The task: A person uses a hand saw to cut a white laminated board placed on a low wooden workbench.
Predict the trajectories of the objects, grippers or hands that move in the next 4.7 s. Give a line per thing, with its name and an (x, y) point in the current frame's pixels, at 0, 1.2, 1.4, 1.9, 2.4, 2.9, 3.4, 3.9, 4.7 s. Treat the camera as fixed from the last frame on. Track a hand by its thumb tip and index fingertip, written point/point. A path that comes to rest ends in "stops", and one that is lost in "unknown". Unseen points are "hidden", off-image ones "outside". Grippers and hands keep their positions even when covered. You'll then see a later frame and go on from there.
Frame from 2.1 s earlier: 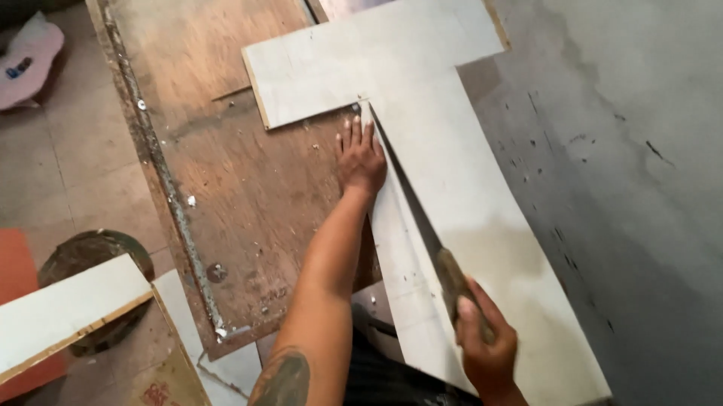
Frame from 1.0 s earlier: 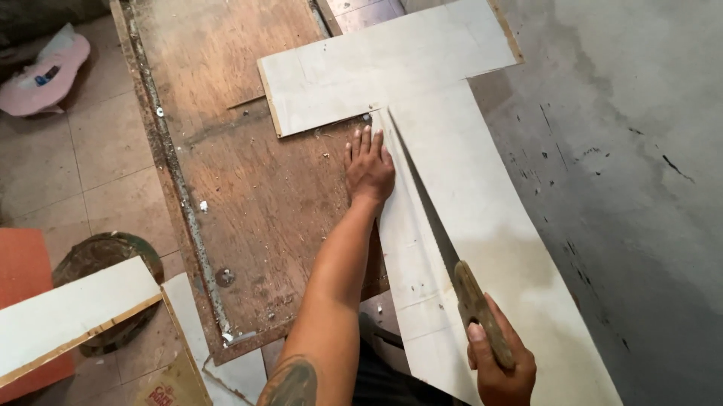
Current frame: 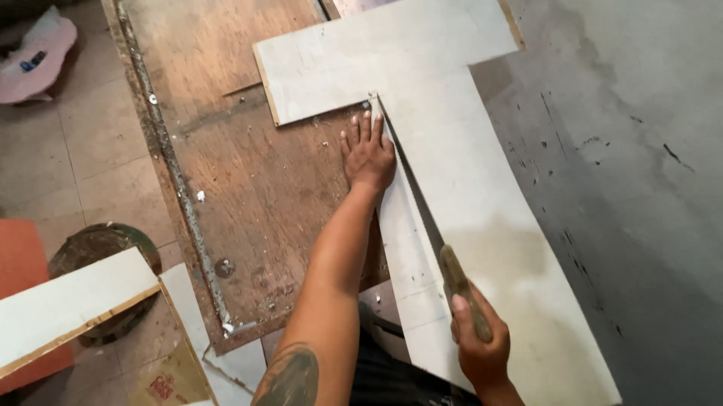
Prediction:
hand saw with wooden handle: (438, 241) (445, 250) (457, 267) (444, 265) (440, 249) (454, 264) (445, 259) (446, 261) (444, 249)
right hand: (461, 312)/(463, 288) (469, 321)/(467, 300) (483, 334)/(477, 316) (467, 331)/(465, 308) (464, 318)/(464, 295) (479, 329)/(472, 311) (469, 326)/(467, 304) (471, 331)/(471, 311) (467, 319)/(466, 299)

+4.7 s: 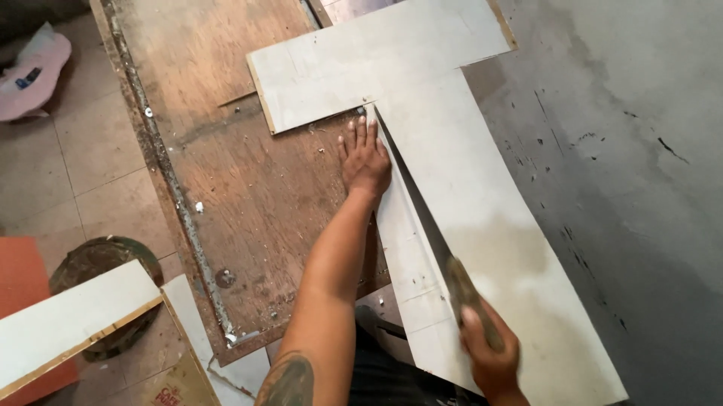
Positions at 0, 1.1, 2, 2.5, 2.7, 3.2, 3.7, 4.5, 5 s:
hand saw with wooden handle: (443, 251) (451, 271) (447, 269) (450, 256) (451, 248) (450, 256) (449, 252) (450, 258) (454, 267)
right hand: (468, 321)/(466, 300) (473, 343)/(475, 319) (470, 337)/(472, 313) (475, 321)/(472, 301) (483, 319)/(477, 307) (475, 325)/(474, 305) (480, 318)/(476, 300) (475, 332)/(474, 310) (479, 331)/(478, 311)

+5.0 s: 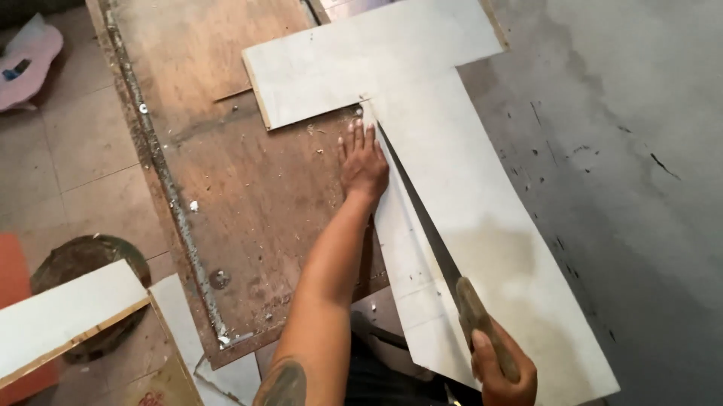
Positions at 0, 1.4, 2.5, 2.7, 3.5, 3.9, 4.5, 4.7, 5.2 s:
hand saw with wooden handle: (451, 270) (436, 235) (441, 248) (441, 247) (430, 229) (438, 221) (441, 242) (439, 231) (440, 227)
left hand: (380, 145)/(370, 125) (377, 145)/(364, 125) (372, 119)/(358, 97) stops
right hand: (475, 334)/(474, 313) (456, 296)/(460, 277) (469, 307)/(464, 287) (472, 314)/(467, 296) (451, 294)/(456, 272) (462, 293)/(465, 277) (467, 301)/(470, 282) (469, 292)/(466, 271) (470, 283)/(467, 267)

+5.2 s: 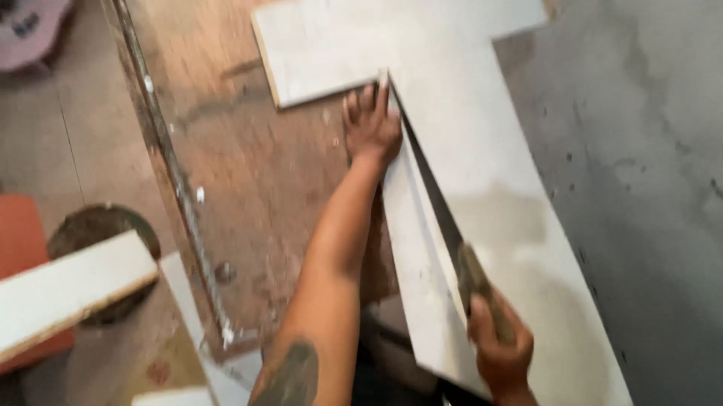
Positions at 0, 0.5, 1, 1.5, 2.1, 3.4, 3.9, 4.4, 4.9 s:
hand saw with wooden handle: (454, 237) (460, 231) (465, 246) (449, 254) (457, 250) (448, 236) (452, 228) (472, 235) (455, 230)
left hand: (388, 110)/(376, 78) (386, 114)/(376, 81) (383, 111)/(373, 81) (381, 105)/(371, 76) (380, 107)/(369, 78) (387, 103)/(371, 74) (386, 96)/(378, 79) (393, 104)/(385, 85) (389, 94)/(369, 70)
right hand: (481, 304)/(479, 284) (490, 310)/(485, 299) (493, 317)/(489, 301) (471, 324)/(475, 303) (487, 321)/(486, 300) (474, 310)/(470, 289) (480, 302)/(479, 280) (507, 310)/(502, 286) (485, 298)/(481, 274)

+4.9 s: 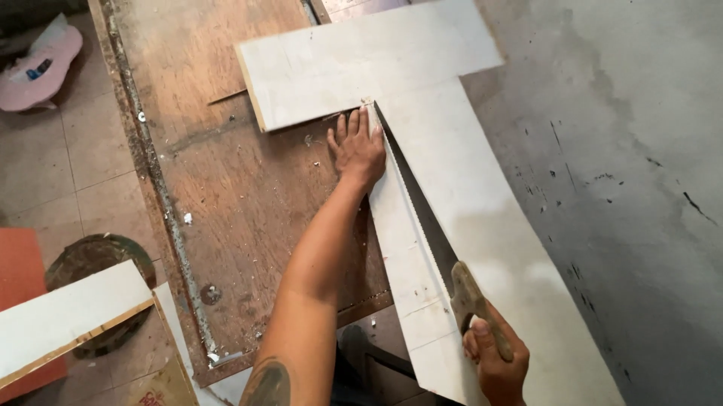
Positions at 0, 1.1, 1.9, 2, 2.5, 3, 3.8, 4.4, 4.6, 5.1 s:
hand saw with wooden handle: (446, 256) (439, 254) (437, 249) (448, 269) (445, 270) (442, 265) (445, 273) (442, 274) (435, 261) (450, 281)
right hand: (478, 324)/(474, 300) (469, 323)/(469, 305) (469, 328)/(468, 308) (477, 339)/(475, 318) (473, 337)/(471, 314) (466, 329)/(466, 306) (475, 351)/(469, 331) (467, 346)/(469, 325) (463, 341)/(465, 318) (476, 342)/(470, 320)

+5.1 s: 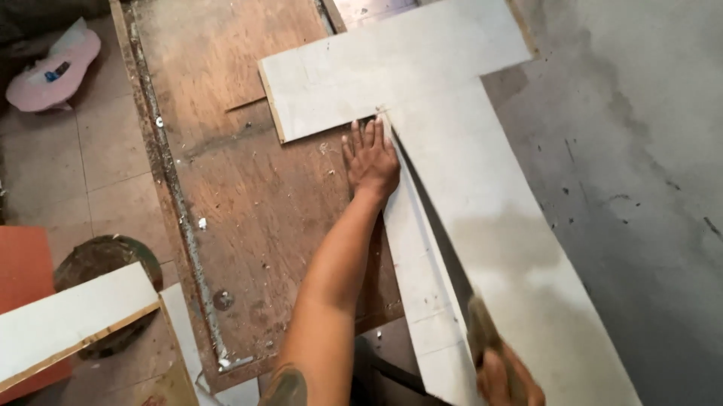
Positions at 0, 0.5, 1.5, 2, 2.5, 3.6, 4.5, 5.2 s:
hand saw with wooden handle: (462, 288) (459, 281) (461, 290) (450, 271) (461, 282) (465, 293) (468, 316) (461, 314)
left hand: (389, 138)/(376, 117) (388, 137)/(377, 115) (390, 134)/(377, 113) (387, 136)/(375, 115) (390, 138)/(377, 113) (389, 137)/(376, 113) (400, 150)/(382, 129) (394, 148)/(377, 126)
right hand: (489, 350)/(482, 327) (485, 349)/(480, 325) (490, 361)/(487, 338) (480, 351)/(479, 330) (485, 350)/(480, 328) (493, 368)/(487, 338) (500, 395)/(499, 363) (482, 386)/(474, 347)

